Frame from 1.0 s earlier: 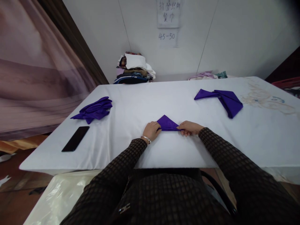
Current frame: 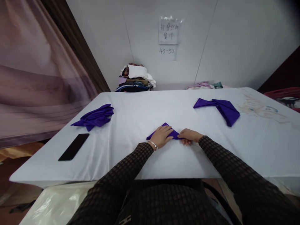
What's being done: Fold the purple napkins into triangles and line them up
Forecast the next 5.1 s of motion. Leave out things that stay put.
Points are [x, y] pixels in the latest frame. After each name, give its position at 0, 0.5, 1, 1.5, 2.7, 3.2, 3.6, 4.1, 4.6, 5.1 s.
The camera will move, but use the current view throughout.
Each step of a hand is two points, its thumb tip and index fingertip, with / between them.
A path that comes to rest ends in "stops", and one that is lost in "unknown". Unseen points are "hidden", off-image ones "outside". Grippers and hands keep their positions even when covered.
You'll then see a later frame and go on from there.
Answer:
left hand: [172, 137]/[173, 130] [175, 142]/[175, 131] [172, 141]/[175, 132] [167, 142]/[166, 130] [163, 137]/[166, 128] unknown
right hand: [176, 137]/[181, 140] [184, 134]/[186, 136] [164, 143]/[167, 130] [167, 146]/[170, 133] [161, 138]/[164, 125] [158, 136]/[160, 124] [162, 139]/[164, 126] [174, 148]/[175, 136] [177, 135]/[178, 127] [168, 132]/[169, 131]

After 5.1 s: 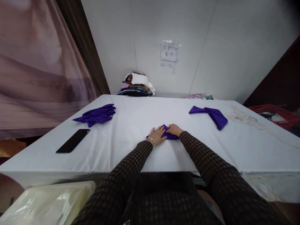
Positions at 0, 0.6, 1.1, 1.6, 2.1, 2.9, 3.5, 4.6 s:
purple napkin: [166, 133] [172, 136] [176, 132] [182, 134] [210, 106] [205, 112] [204, 114] [188, 114]
left hand: [167, 137]/[167, 130] [155, 130]/[155, 131] [165, 133]/[162, 134] [168, 132]/[166, 133] stops
right hand: [166, 132]/[167, 132] [176, 135]/[177, 134] [179, 133]/[179, 130] [183, 135]/[179, 132] [214, 112]/[214, 108] [202, 118]/[202, 117] [204, 121]/[208, 119] [194, 125]/[191, 121]

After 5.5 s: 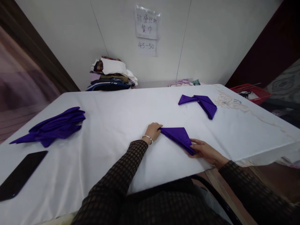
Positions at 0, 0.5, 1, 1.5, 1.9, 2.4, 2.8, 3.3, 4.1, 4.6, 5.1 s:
left hand: [160, 130]/[163, 126] [160, 132]/[161, 131] [160, 132]/[161, 132] [159, 131]/[159, 131] [159, 131]/[159, 131] [158, 131]/[159, 131] [157, 132]/[159, 130] [156, 131]/[159, 131] [160, 131]/[158, 132] [163, 129]/[160, 128] [168, 123]/[170, 124]
right hand: [189, 146]/[187, 139] [192, 145]/[188, 138] [192, 146]/[188, 138] [192, 146]/[188, 138] [191, 146]/[188, 134] [191, 145]/[185, 145] [191, 145]/[185, 145] [191, 146]/[185, 145] [188, 150]/[185, 145] [184, 150]/[186, 147] [188, 145]/[185, 143]

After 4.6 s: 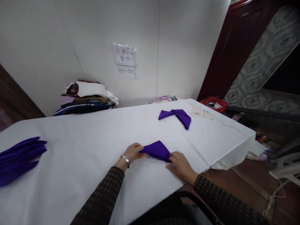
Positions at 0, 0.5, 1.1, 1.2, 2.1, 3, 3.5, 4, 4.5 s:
purple napkin: [157, 151] [159, 149] [161, 162] [161, 161] [163, 160] [174, 130] [174, 122] [173, 121] [172, 120]
left hand: [145, 147]/[141, 147] [147, 141]/[150, 141] [151, 145]/[149, 146] [153, 141]/[149, 145] [154, 135]/[155, 135] [151, 140]/[151, 146] stops
right hand: [167, 166]/[169, 162] [171, 160]/[167, 158] [177, 170]/[171, 165] [177, 168]/[172, 165] [174, 164]/[163, 155] [179, 133]/[174, 128] [177, 124]/[177, 122] unknown

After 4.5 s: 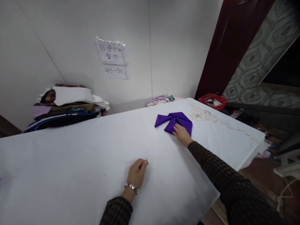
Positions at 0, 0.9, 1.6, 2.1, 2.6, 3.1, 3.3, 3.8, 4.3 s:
left hand: [147, 161]/[147, 167] [147, 160]/[147, 167] [147, 160]/[147, 167] [147, 161]/[148, 167] [147, 160]/[147, 166] [148, 174]/[151, 174] [141, 192]/[145, 183] [78, 215]/[80, 203] [53, 214]/[60, 208]
right hand: [174, 132]/[173, 128] [174, 135]/[173, 130] [176, 136]/[175, 129] [179, 145]/[177, 137] [176, 150]/[173, 142] [169, 175]/[163, 168] [156, 196]/[149, 187] outside [102, 222]/[97, 213]

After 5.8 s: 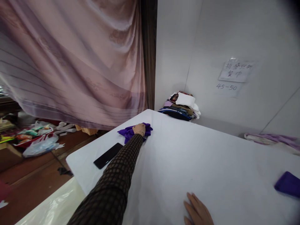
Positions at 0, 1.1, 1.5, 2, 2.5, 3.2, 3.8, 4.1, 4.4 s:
purple napkin: [140, 130] [224, 205] [246, 216] [216, 195] [214, 197] [184, 183] [199, 195] [217, 219] [214, 216]
left hand: [145, 125]/[145, 126] [197, 150]/[194, 154] [192, 155]/[191, 159] [213, 224]/[213, 210] [206, 200]/[207, 204] [150, 188]/[145, 173] [156, 186]/[158, 172] [152, 184]/[152, 171] [167, 173]/[168, 168]
right hand: [188, 215]/[186, 203] [236, 218]/[232, 199] outside outside/[250, 217] outside/[246, 214] outside/[235, 221] outside outside outside

